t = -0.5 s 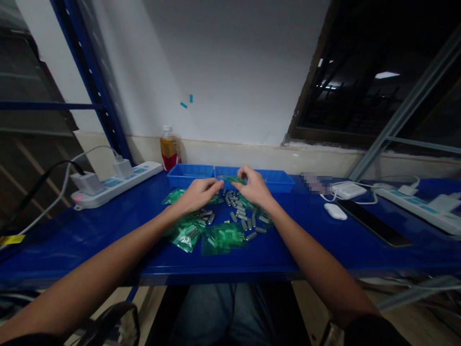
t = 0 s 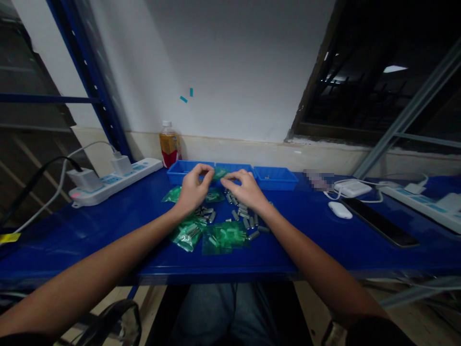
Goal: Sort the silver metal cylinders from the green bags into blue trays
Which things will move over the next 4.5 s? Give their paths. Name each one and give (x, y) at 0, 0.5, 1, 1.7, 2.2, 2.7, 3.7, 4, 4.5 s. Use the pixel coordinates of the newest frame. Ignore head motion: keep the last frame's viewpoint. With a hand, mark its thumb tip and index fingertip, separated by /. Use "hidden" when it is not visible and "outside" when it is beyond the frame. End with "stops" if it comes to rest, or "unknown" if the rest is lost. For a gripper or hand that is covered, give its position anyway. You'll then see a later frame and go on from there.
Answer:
small green plastic bag: (219, 175) (226, 174) (224, 169) (201, 159) hidden hidden hidden hidden hidden
small green plastic bag: (214, 196) (214, 196) (214, 196) (214, 196) (213, 195) (215, 186) (218, 179) (227, 176) (188, 171)
left hand: (216, 173)/(215, 174) (215, 166)/(219, 174) (216, 177)/(220, 169) (194, 159)/(197, 167) (217, 203)/(215, 190) (213, 180)/(212, 182) (213, 173)/(213, 179) (218, 182)/(224, 181) (177, 198)/(179, 186)
right hand: (225, 181)/(223, 182) (231, 179)/(222, 173) (227, 175)/(222, 177) (232, 184)/(223, 172) (220, 194)/(217, 192) (223, 178)/(222, 187) (226, 182)/(219, 178) (228, 170)/(223, 180) (202, 172)/(203, 161)

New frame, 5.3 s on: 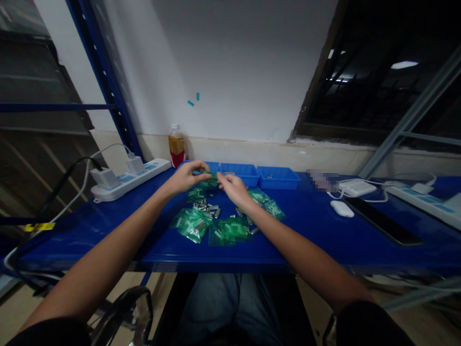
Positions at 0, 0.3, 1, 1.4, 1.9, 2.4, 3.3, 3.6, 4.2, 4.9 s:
small green plastic bag: (209, 180) (220, 176) (218, 173) (202, 155) hidden hidden hidden hidden hidden hidden
small green plastic bag: (197, 194) (197, 194) (197, 194) (197, 194) (212, 191) (219, 176) (219, 173) (221, 172) (204, 170) hidden
small green plastic bag: hidden hidden (209, 198) (209, 198) (209, 198) (209, 198) (209, 198) (209, 198) (208, 197) (208, 188)
left hand: (210, 176)/(208, 175) (217, 182)/(215, 184) (215, 173)/(217, 175) (205, 162)/(206, 157) (213, 179)/(210, 182) (212, 168)/(215, 186) (213, 169)/(212, 173) (215, 174)/(213, 178) (196, 160)/(197, 156) (209, 189)/(213, 179)
right hand: (217, 173)/(216, 185) (223, 175)/(221, 182) (222, 176)/(222, 179) (219, 186)/(217, 176) (221, 189)/(219, 191) (228, 174)/(223, 175) (223, 174)/(227, 183) (228, 169)/(230, 175) (211, 199)/(211, 193) (207, 198)/(210, 201)

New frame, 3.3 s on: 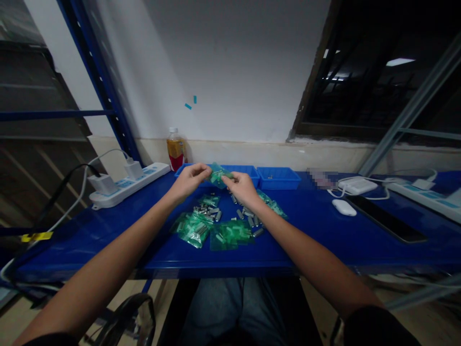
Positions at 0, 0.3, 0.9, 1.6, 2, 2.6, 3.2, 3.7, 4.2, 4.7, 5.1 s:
small green plastic bag: (218, 176) (220, 175) (203, 173) hidden hidden hidden hidden hidden hidden hidden hidden
small green plastic bag: (210, 201) (210, 201) (208, 201) (208, 192) (223, 177) (221, 176) (224, 177) (222, 177) (220, 180) (221, 184) (221, 185)
left hand: (213, 172)/(211, 176) (215, 177)/(213, 181) (195, 164)/(196, 159) (209, 193)/(213, 182) (221, 190)/(224, 188) (216, 180)/(215, 180) (217, 180)/(218, 178) (214, 181)/(217, 175) (215, 176)/(216, 171) (223, 182)/(225, 180) (223, 184)/(226, 177)
right hand: (222, 177)/(227, 185) (228, 172)/(229, 178) (211, 202)/(211, 196) (207, 201)/(210, 204) (225, 177)/(224, 182) (226, 176)/(223, 176) (232, 176)/(228, 180) (231, 180)/(222, 178) stops

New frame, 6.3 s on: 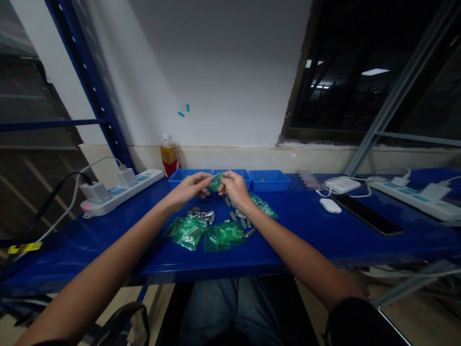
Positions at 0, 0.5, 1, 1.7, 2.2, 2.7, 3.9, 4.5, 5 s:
small green plastic bag: (216, 182) (212, 177) (198, 179) hidden hidden hidden hidden hidden hidden
small silver screw: hidden (207, 195) (207, 195) (216, 191) (219, 188) (269, 170) hidden hidden hidden
silver metal cylinder: hidden hidden hidden hidden hidden (209, 211) (215, 191) (214, 206) (214, 206)
left hand: (213, 181)/(213, 180) (206, 174)/(205, 175) (200, 182)/(199, 180) (217, 193)/(214, 189) (222, 188)/(218, 190) (212, 213)/(215, 212) (215, 190)/(211, 191) (213, 192)/(217, 188) (213, 193)/(211, 198)
right hand: (222, 180)/(219, 180) (223, 184)/(217, 176) (236, 189)/(234, 190) (220, 195)/(219, 192) (220, 192)/(218, 190) (264, 169)/(266, 172) (213, 198)/(215, 193) (216, 189)/(216, 195) (219, 186)/(218, 187)

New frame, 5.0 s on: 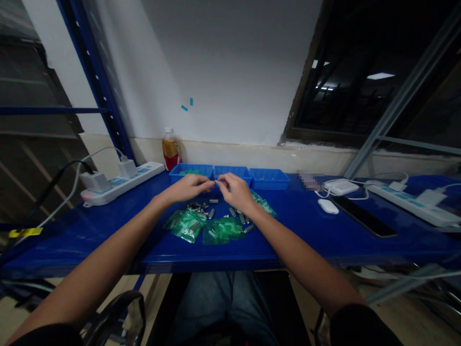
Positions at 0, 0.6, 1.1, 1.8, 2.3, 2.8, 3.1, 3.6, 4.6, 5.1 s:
small silver screw: (215, 181) (247, 171) hidden hidden hidden hidden hidden hidden hidden hidden
small silver metal part: hidden hidden hidden hidden hidden hidden (196, 190) (213, 186) (205, 184) (211, 189)
left hand: (213, 187)/(211, 193) (193, 200)/(194, 199) (201, 196)/(200, 197) (212, 187)/(210, 189) (203, 200)/(205, 197) (201, 195)/(199, 193) (197, 192)/(196, 190) (213, 191)/(213, 181) (207, 190)/(204, 187) (210, 194)/(210, 198)
right hand: (220, 181)/(219, 182) (245, 174)/(245, 174) (224, 189)/(223, 189) (218, 190)/(215, 190) (222, 190)/(221, 192) (218, 194)/(218, 195) (218, 194)/(218, 195) (216, 191)/(214, 188) (222, 181)/(220, 177) (212, 191)/(209, 189)

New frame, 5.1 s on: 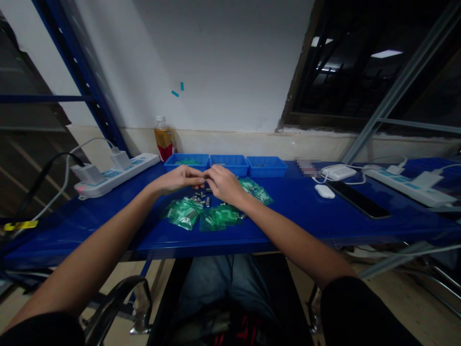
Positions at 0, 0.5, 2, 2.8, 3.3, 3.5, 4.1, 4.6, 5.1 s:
small silver metal part: (206, 178) (206, 174) (231, 157) hidden hidden hidden hidden hidden hidden
silver metal cylinder: hidden hidden (200, 186) (208, 173) (208, 177) (208, 177) (207, 176) (207, 177) (204, 180)
left hand: (205, 183)/(206, 187) (207, 176)/(206, 180) (203, 190)/(208, 188) (208, 176)/(208, 172) (210, 182)/(212, 178) (210, 182)/(212, 180) (208, 181)/(210, 180) (208, 183)/(209, 185) (207, 187)/(207, 189)
right hand: (208, 180)/(204, 179) (207, 176)/(208, 175) (231, 158)/(231, 161) (209, 179)/(204, 173) (210, 178)/(210, 178) (209, 178)/(210, 179) (209, 177)/(210, 179) (211, 179)/(208, 180) (208, 179)/(206, 180)

